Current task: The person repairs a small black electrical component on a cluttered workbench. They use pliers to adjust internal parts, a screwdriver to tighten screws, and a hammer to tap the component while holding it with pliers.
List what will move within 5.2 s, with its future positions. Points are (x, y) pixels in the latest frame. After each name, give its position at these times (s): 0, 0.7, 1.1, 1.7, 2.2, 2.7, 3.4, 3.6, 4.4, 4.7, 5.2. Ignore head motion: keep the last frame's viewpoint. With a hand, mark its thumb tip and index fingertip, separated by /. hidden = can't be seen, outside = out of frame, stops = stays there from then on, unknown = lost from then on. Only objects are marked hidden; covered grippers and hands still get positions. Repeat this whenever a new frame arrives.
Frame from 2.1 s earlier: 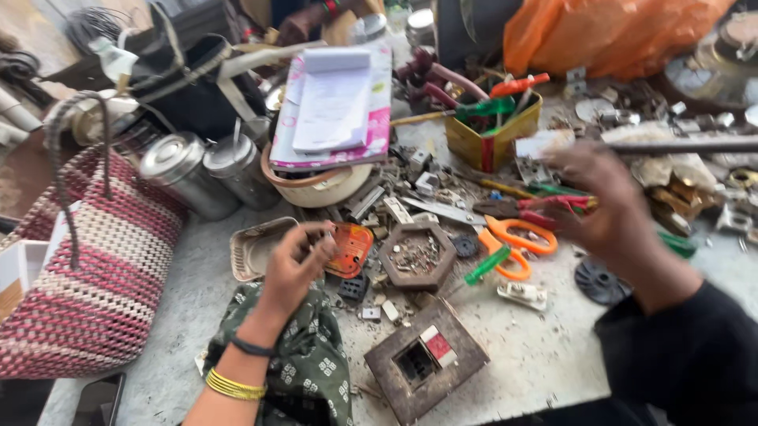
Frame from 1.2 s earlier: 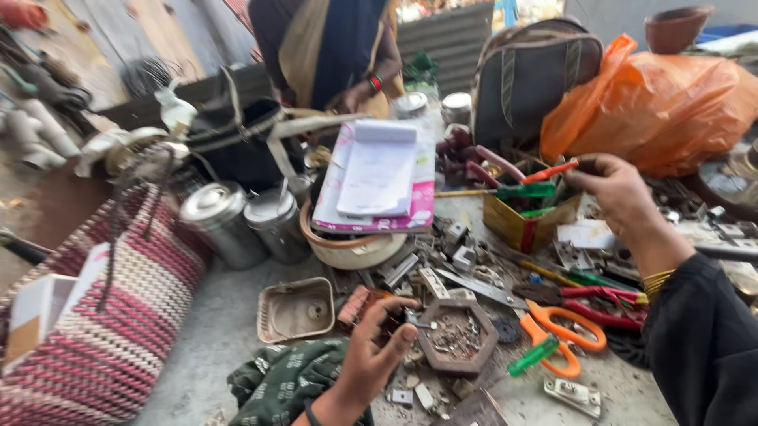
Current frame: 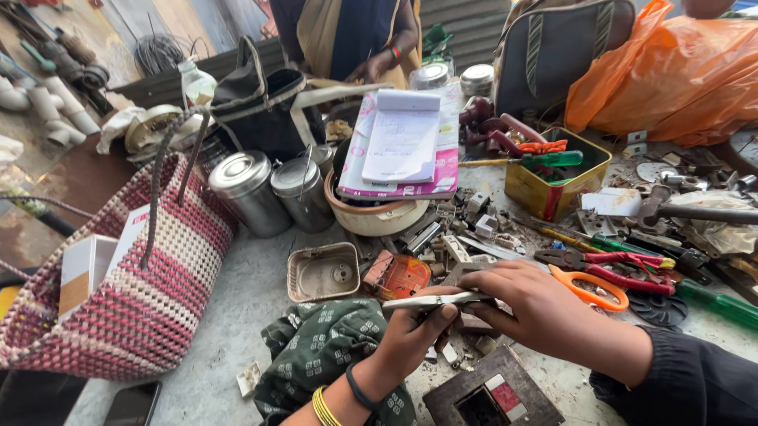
small black electrical component: (424, 315) (431, 281) (431, 296) (427, 283) (428, 289) (426, 294) (429, 279) (428, 282) (430, 287) stops
silver long-nose pliers: (448, 299) (506, 282) (517, 293) (502, 293) (499, 301) (497, 307) (496, 315) (491, 334) stops
left hand: (450, 309)/(462, 293) (412, 271)/(434, 253) (413, 273)/(458, 268) (409, 270)/(435, 262) (413, 276)/(423, 271) (408, 277)/(424, 278) (416, 279)/(428, 258) (411, 279)/(425, 254) (414, 281)/(433, 264) stops
right hand: (475, 311)/(466, 279) (520, 317)/(495, 290) (533, 321)/(528, 294) (518, 317)/(514, 295) (516, 333)/(514, 307) (514, 333)/(517, 315) (518, 325)/(502, 319) (512, 335)/(497, 335) (514, 332)/(509, 340) (512, 336)/(506, 339) (514, 337)/(502, 337)

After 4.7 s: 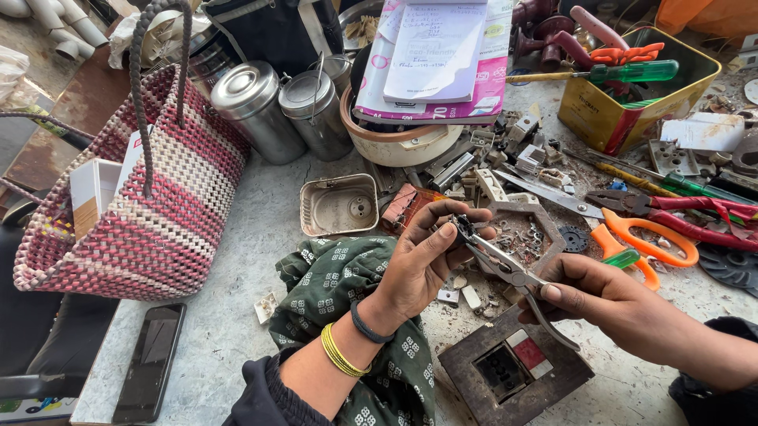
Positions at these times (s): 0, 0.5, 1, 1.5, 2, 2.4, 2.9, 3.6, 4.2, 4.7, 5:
small black electrical component: (462, 227) (465, 228) (468, 229) (469, 230) (465, 227) (466, 228) (467, 227) (464, 224) (464, 229) (475, 240) (484, 246)
silver long-nose pliers: (521, 278) (521, 282) (519, 285) (522, 286) (520, 284) (519, 284) (519, 283) (520, 284) (518, 289) (604, 210) (602, 199)
left hand: (445, 225)/(463, 209) (447, 224)/(468, 208) (452, 225)/(474, 208) (453, 225)/(474, 208) (448, 219)/(467, 205) (451, 223)/(469, 208) (452, 222)/(472, 209) (445, 217)/(466, 205) (450, 225)/(467, 211) (480, 260)/(469, 246) (490, 269)/(483, 259)
right hand: (547, 284)/(538, 285) (549, 285)/(533, 283) (547, 292)/(529, 298) (551, 290)/(527, 290) (550, 287)/(528, 292) (550, 284)/(522, 287) (554, 284)/(530, 284) (554, 287)/(523, 291) (555, 292)/(518, 291) (599, 225)/(619, 203) (718, 187)/(733, 169)

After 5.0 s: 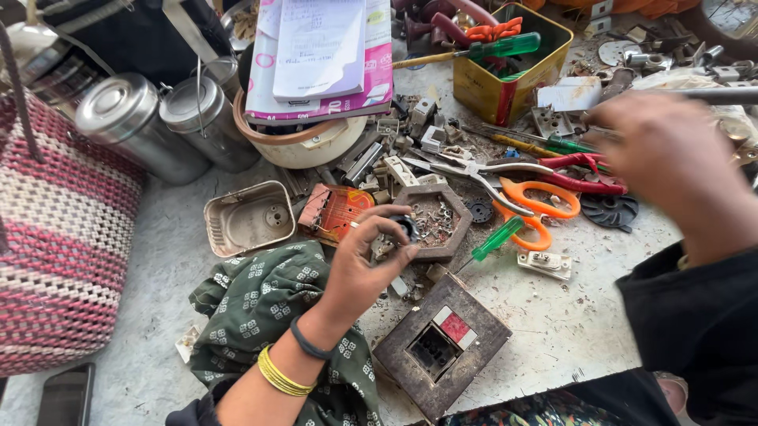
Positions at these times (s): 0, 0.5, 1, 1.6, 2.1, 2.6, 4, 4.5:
small black electrical component: (403, 230) (409, 224) (470, 192) (456, 186) (428, 217) (418, 214) (430, 216) (418, 203)
claw hammer with dark handle: (699, 97) (653, 96) (609, 77) (584, 100) (536, 158) (523, 191) (509, 193) (507, 193)
left hand: (413, 251)/(403, 243) (421, 232)/(414, 190) (477, 209)/(471, 169) (474, 207)/(450, 187) (442, 233)/(434, 202) (442, 231)/(430, 192) (445, 235)/(430, 200) (436, 222)/(421, 185)
right hand: (589, 140)/(598, 123) (638, 89)/(643, 82) (605, 82)/(603, 67) (584, 122)/(585, 97) (533, 186)/(524, 161) (514, 208)/(506, 176) (529, 223)/(504, 185) (512, 216)/(498, 171)

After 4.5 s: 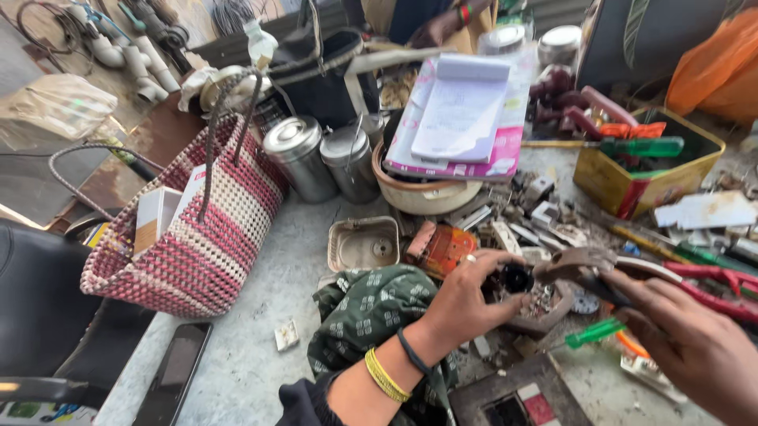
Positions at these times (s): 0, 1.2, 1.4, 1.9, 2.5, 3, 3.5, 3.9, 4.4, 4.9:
small black electrical component: (515, 278) (546, 305) (558, 322) (562, 326) (562, 322) (560, 331) (558, 326) (560, 327) (506, 273) (545, 306)
claw hammer with dark handle: (616, 293) outside stops
left hand: (531, 301)/(521, 262) (533, 303)/(555, 290) (545, 311)/(571, 304) (550, 320)/(564, 308) (548, 324)/(557, 302) (555, 337)/(564, 312) (552, 333)/(559, 315) (553, 331)/(559, 317) (503, 268)/(504, 257) (546, 316)/(552, 290)
right hand: (617, 319)/(608, 268) (586, 335)/(574, 302) (585, 336)/(576, 313) (580, 332)/(576, 314) (586, 335)/(581, 310) (577, 341)/(569, 319) (585, 340)/(575, 315) (578, 341)/(567, 313) (587, 381)/(546, 308) (588, 323)/(586, 283)

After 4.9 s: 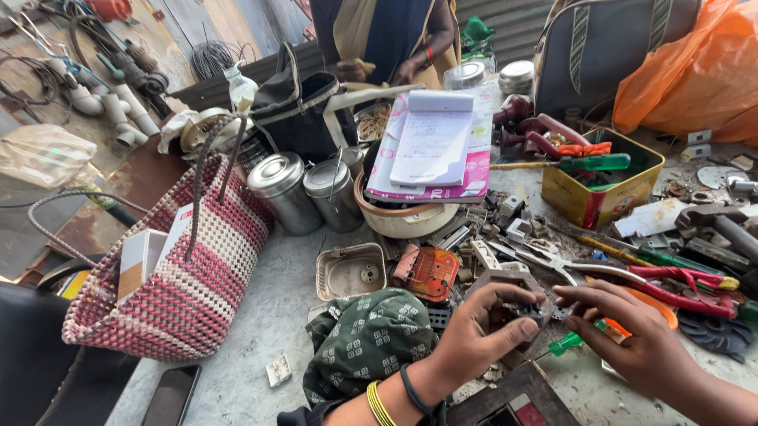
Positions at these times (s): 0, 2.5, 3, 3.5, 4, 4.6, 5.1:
small black electrical component: (527, 315) hidden (491, 293) (498, 301) (501, 297) (509, 303) (512, 304)
claw hammer with dark handle: (730, 230) hidden (681, 236) (703, 227) (723, 218) (586, 301) (566, 305)
right hand: (570, 328)/(564, 291) (582, 324)/(567, 293) (660, 246)/(664, 220) unknown

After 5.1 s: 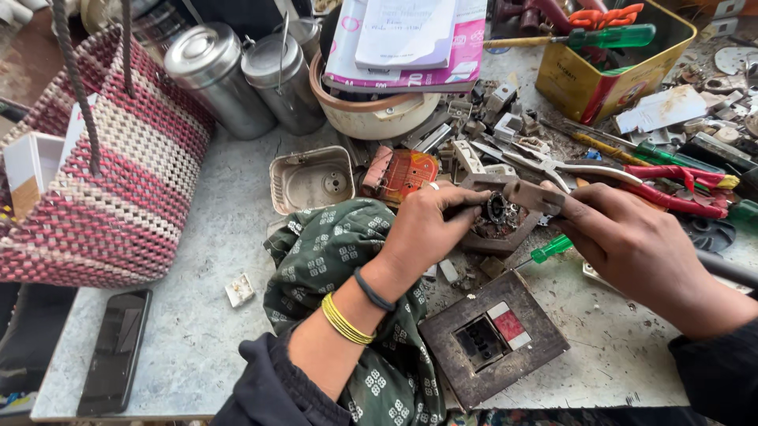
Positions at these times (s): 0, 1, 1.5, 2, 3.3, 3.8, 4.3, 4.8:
small black electrical component: (494, 208) (483, 211) (473, 187) (456, 195) (456, 197) (467, 187) (482, 185) (483, 185)
silver long-nose pliers: (553, 168) (553, 168) (553, 168) (553, 168) (524, 222) (536, 213) (555, 219) (550, 221)
claw hammer with dark handle: (574, 209) (740, 138) outside stops
left hand: (478, 213)/(486, 194) (500, 227)/(495, 198) (466, 183)/(469, 176) (443, 174)/(464, 178) (437, 164)/(476, 181) (458, 183)/(469, 161) (467, 180)/(486, 163) (468, 182)/(487, 167)
right hand: (569, 232)/(562, 200) (705, 139)/(694, 125) (562, 246)/(546, 223) (626, 192)/(626, 175) (559, 233)/(540, 207) (548, 231)/(546, 203) (545, 250)/(563, 203) (550, 249)/(560, 208)

